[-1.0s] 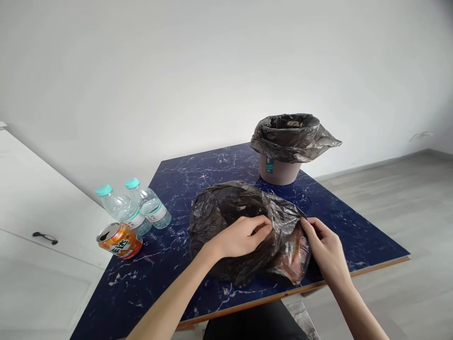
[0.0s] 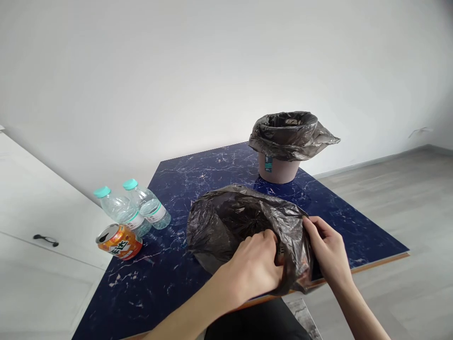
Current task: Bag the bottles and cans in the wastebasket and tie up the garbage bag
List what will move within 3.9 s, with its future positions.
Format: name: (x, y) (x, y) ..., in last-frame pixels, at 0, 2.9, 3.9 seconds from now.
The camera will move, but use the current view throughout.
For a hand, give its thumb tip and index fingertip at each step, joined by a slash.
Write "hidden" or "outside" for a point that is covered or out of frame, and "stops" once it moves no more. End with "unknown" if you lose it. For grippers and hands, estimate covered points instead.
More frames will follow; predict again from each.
loose black plastic bag: (248, 231) hidden (253, 245)
orange soda can: hidden (140, 261) (143, 238)

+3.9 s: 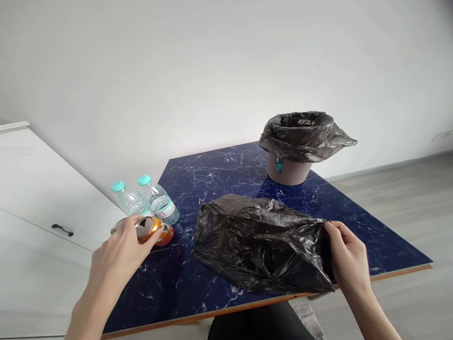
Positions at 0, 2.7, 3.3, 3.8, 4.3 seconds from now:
loose black plastic bag: (262, 245) (264, 276) (243, 268) (252, 275) (249, 270)
left hand: (157, 226)/(145, 221) (189, 261)/(217, 245) (161, 228)/(184, 224) (199, 260)/(207, 253) (189, 234)/(187, 225)
right hand: (324, 222)/(320, 230) (299, 232)/(293, 225) (296, 223)/(304, 219) (297, 216)/(289, 219) (286, 226)/(294, 212)

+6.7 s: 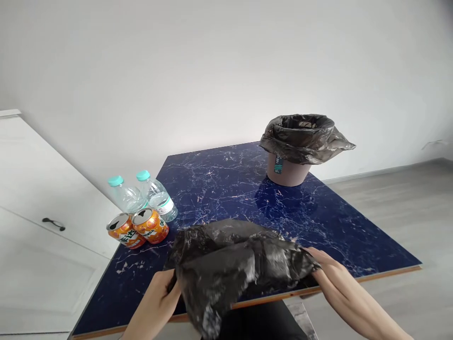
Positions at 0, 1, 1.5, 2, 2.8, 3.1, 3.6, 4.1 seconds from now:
loose black plastic bag: (239, 264) (254, 258) (254, 258) (262, 255) (243, 248) (243, 247) stops
left hand: (194, 274)/(176, 298) (203, 248)/(193, 252) (199, 238)/(199, 228) (242, 266)/(240, 229) (230, 276)/(233, 239) (220, 273)/(224, 237) (226, 261)/(231, 231) (218, 258)/(220, 228)
right hand: (312, 263)/(298, 266) (299, 248)/(304, 263) (312, 246)/(311, 246) unknown

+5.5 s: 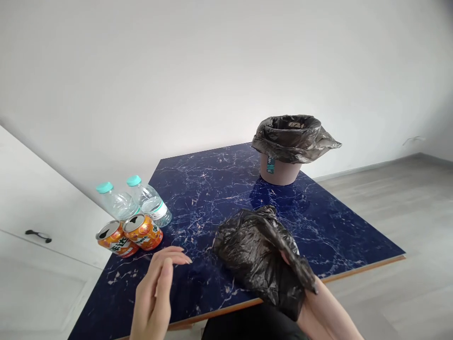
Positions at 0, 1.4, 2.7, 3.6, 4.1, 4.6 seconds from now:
loose black plastic bag: hidden (271, 236) (243, 208) (263, 210) (297, 209) (308, 208)
left hand: (170, 264)/(186, 266) (258, 248)/(270, 220) (238, 239)/(242, 230) stops

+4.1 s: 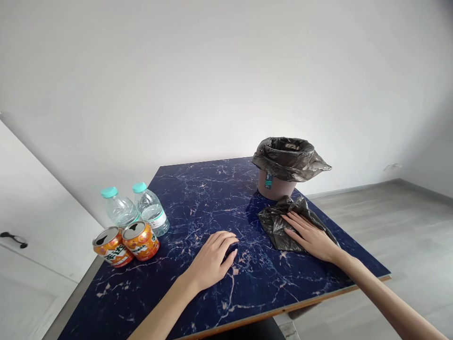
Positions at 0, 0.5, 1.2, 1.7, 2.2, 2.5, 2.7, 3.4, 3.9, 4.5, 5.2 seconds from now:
loose black plastic bag: (294, 225) (304, 224) (304, 224) (305, 224) (302, 226) stops
left hand: (235, 252)/(241, 243) (235, 251)/(241, 244) (235, 251)/(241, 244) (234, 252)/(241, 244) (235, 251)/(242, 242) (234, 250)/(241, 243) (236, 254)/(242, 243) (225, 285)/(228, 254) (224, 285)/(226, 254) (223, 283)/(225, 255) (220, 284)/(223, 258)
right hand: (287, 232)/(281, 216) (298, 231)/(291, 215) (297, 230)/(291, 215) (298, 230)/(291, 215) (262, 258)/(253, 233) (250, 266)/(245, 242) stops

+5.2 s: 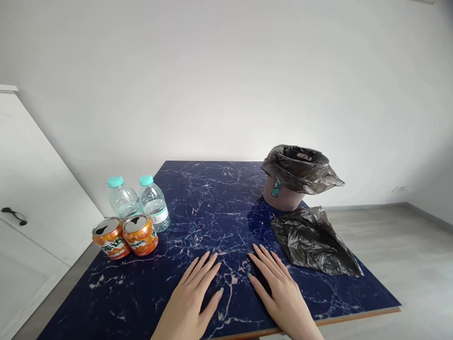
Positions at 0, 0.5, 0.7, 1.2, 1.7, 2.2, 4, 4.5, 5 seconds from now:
small wastebasket with black liner: (292, 178) (292, 178) (292, 178) (290, 178) (264, 190) (241, 214) hidden hidden hidden
left hand: (219, 291)/(224, 263) (220, 292)/(224, 263) (219, 291)/(224, 263) (218, 292)/(223, 264) (217, 292)/(223, 265) (216, 292)/(222, 264) (214, 289)/(220, 267) (169, 213)/(169, 204) (165, 180)/(161, 170)
right hand: (251, 277)/(247, 252) (267, 257)/(262, 229) (294, 206)/(302, 181) (301, 167)/(301, 164) (282, 178)/(280, 175) (260, 221)/(254, 215) unknown

